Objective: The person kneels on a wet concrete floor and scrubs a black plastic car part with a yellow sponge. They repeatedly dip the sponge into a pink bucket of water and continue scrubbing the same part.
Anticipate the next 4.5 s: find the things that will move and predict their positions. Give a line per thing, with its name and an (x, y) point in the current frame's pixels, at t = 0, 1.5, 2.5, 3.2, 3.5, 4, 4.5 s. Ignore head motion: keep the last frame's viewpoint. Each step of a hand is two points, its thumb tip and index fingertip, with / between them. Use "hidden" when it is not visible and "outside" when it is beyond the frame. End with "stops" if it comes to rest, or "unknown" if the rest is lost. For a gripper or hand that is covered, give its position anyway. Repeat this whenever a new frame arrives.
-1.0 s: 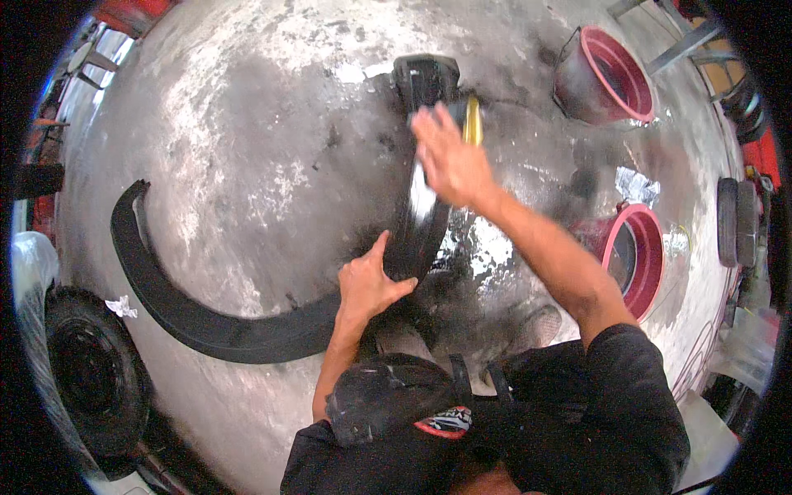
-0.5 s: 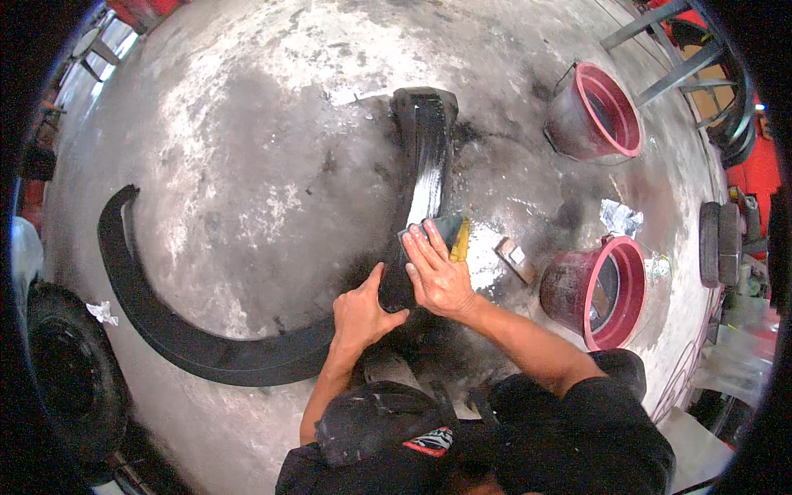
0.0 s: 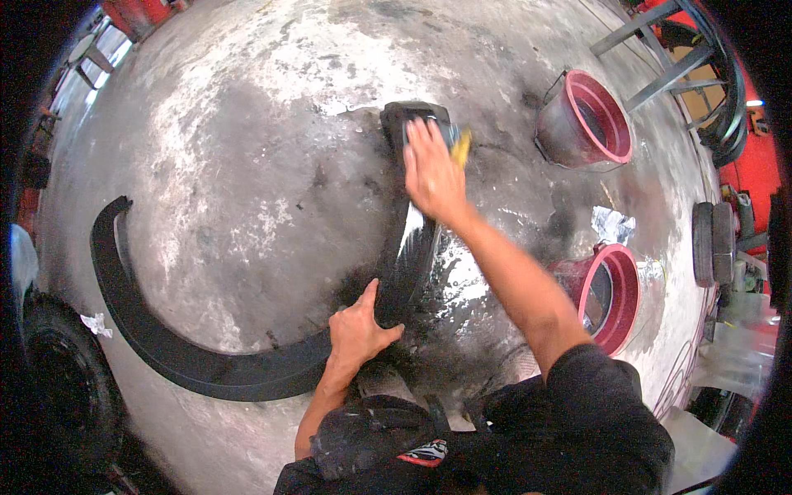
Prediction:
yellow sponge with dark abrasive sheet: (457, 145) (466, 171) (447, 117) (616, 247) (612, 241) (614, 241) (616, 235)
curved black plastic fender flare: (390, 303) (390, 301) (379, 308) (380, 307) (392, 303) (429, 318) (429, 318)
left hand: (398, 329)/(370, 280) (398, 328)/(368, 279) (394, 326)/(362, 277) (399, 171)/(334, 102) (415, 106)/(385, 72) (447, 284)/(451, 231) (428, 349)/(435, 298)
right hand: (409, 158)/(414, 133) (423, 169)/(434, 144) (419, 146)/(414, 120) (608, 249)/(616, 231) (606, 246)/(611, 228) (605, 245)/(606, 228) (625, 247)/(620, 234)

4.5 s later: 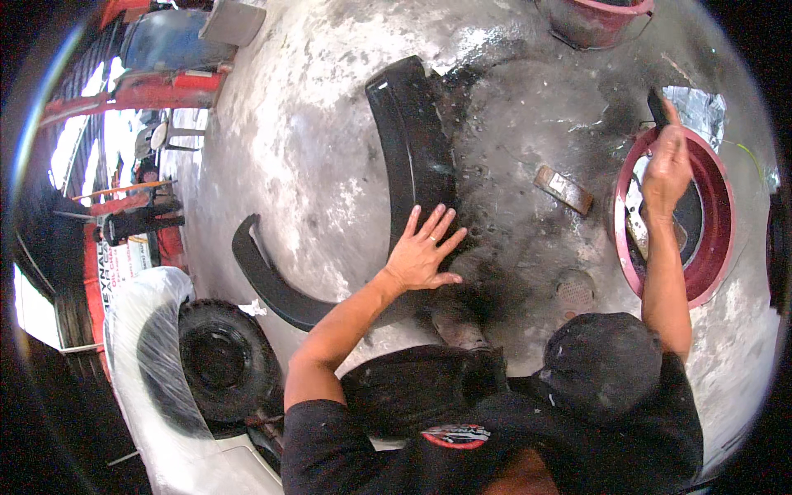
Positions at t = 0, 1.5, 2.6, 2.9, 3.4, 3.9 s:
yellow sponge with dark abrasive sheet: (660, 111) (643, 179) hidden hidden hidden (645, 173)
left hand: (463, 280)/(466, 229) (554, 203)/(563, 182) (433, 260)/(414, 226) (429, 128)/(398, 101) (441, 210)/(426, 174) (433, 254)/(428, 220)
right hand: (674, 127)/(670, 110) (638, 185)/(638, 179) (638, 185)/(640, 179) (638, 187)/(640, 180) (648, 195)/(639, 172) (641, 177)/(643, 173)

